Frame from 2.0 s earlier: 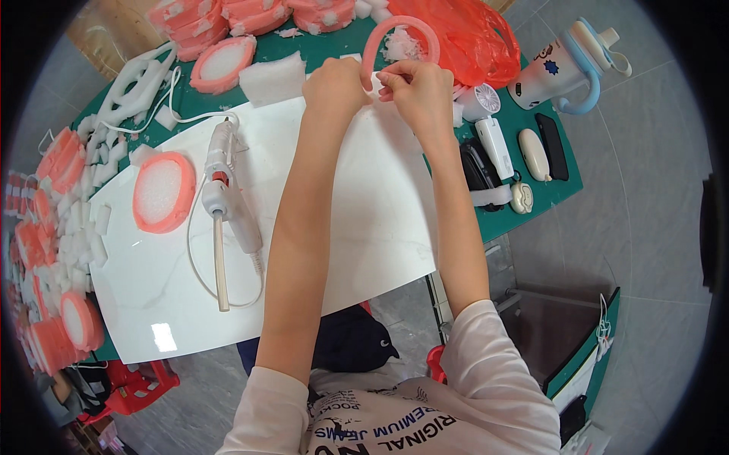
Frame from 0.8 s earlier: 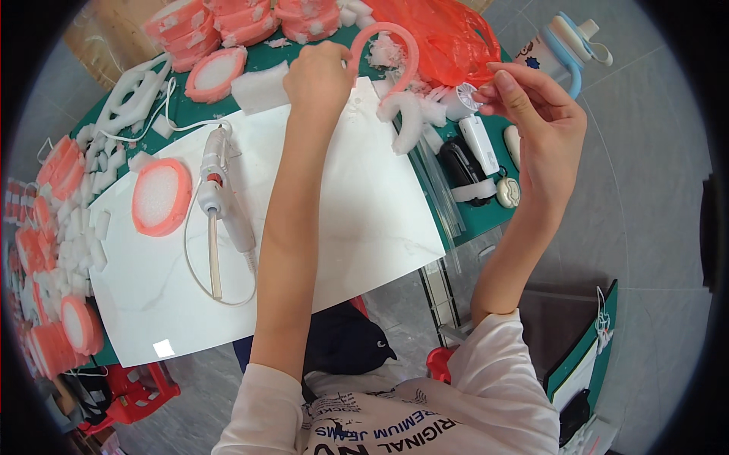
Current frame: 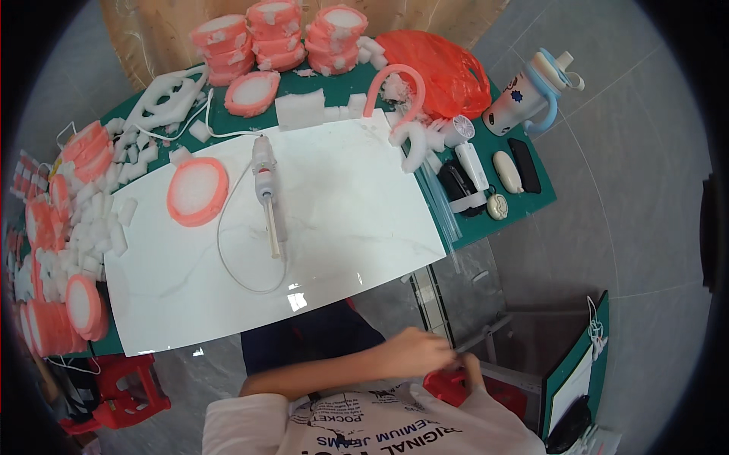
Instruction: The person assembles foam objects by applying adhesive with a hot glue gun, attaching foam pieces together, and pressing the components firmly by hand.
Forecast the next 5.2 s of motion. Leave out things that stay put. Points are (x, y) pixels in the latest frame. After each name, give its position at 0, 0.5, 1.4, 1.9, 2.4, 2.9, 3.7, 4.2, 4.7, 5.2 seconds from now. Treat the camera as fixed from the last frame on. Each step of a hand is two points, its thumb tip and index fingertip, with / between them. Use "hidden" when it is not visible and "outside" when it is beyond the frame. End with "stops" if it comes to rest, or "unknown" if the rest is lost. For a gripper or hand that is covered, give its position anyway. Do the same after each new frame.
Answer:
left hand: (439, 364)/(441, 358) (369, 325)/(367, 323) stops
right hand: (536, 269)/(531, 265) (400, 164)/(396, 138) (385, 152)/(389, 132) (383, 151)/(388, 130) (378, 151)/(384, 129) stops

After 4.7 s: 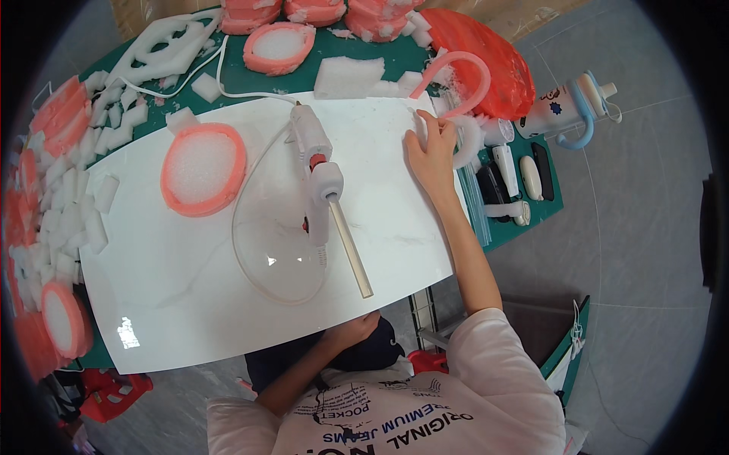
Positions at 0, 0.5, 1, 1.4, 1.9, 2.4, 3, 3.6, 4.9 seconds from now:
white hot glue gun: (319, 168) (319, 168) (319, 168) (319, 168) (319, 168) (319, 168) (319, 168) (455, 166) (473, 128)
left hand: (373, 318)/(373, 313) (373, 318)/(373, 313) (374, 318)/(374, 313) (374, 318)/(373, 314) (374, 318)/(373, 314) (374, 317)/(373, 313) (371, 318)/(369, 314) (371, 371)/(374, 367) (191, 180)/(184, 145)
right hand: (411, 137)/(420, 115) (410, 138)/(422, 115) (411, 137)/(421, 114) (411, 136)/(421, 114) (411, 136)/(420, 116) (410, 136)/(419, 115) (334, 231)/(353, 178) (407, 185)/(399, 174) (472, 140)/(466, 150)

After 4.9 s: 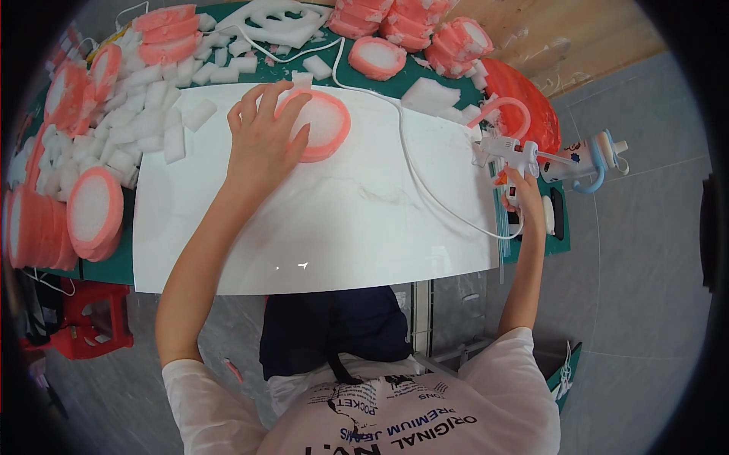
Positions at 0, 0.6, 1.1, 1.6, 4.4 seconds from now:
left hand: (297, 130)/(307, 99) (300, 125)/(303, 98) (305, 117)/(306, 102) (306, 120)/(306, 107) (308, 123)/(308, 113)

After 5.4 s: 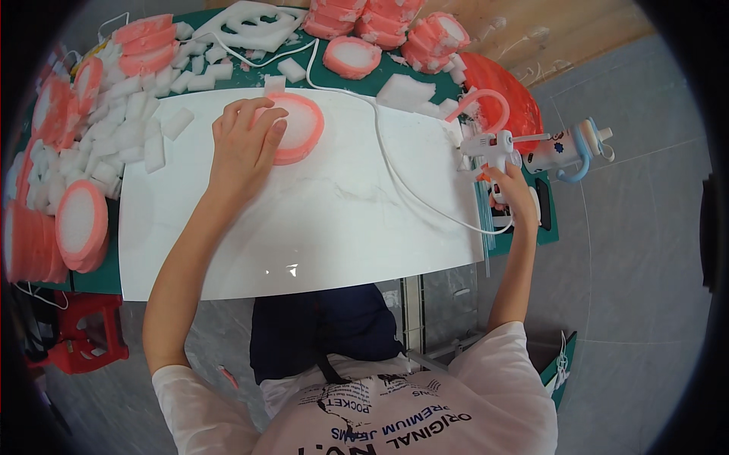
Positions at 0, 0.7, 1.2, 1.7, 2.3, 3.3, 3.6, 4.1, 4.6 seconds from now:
white hot glue gun: (493, 150) (484, 146) (482, 141) (481, 139) (486, 148) stops
right hand: (490, 171)/(487, 178) (476, 161)/(472, 165) (475, 154)/(471, 159) (473, 153)/(470, 158) (475, 162)/(472, 164) stops

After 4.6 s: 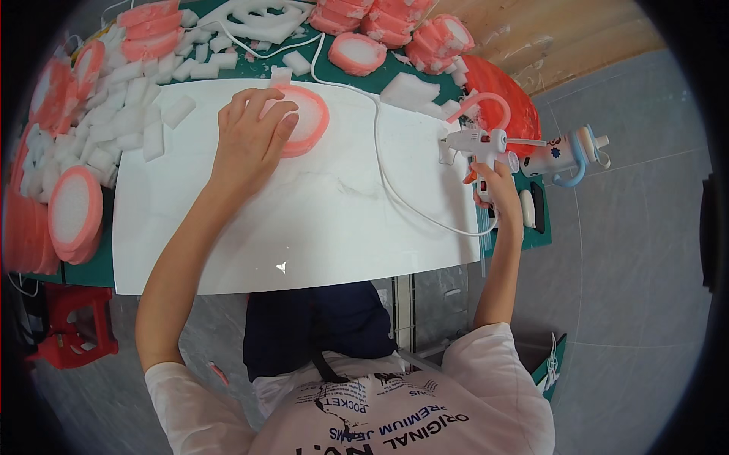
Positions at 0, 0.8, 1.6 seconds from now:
white hot glue gun: (482, 147) (495, 197) (483, 160)
left hand: (290, 120)/(291, 112) (277, 117)/(281, 105) (259, 126)/(240, 99)
right hand: (476, 165)/(473, 168) (478, 214)/(474, 206) (470, 182)/(465, 162)

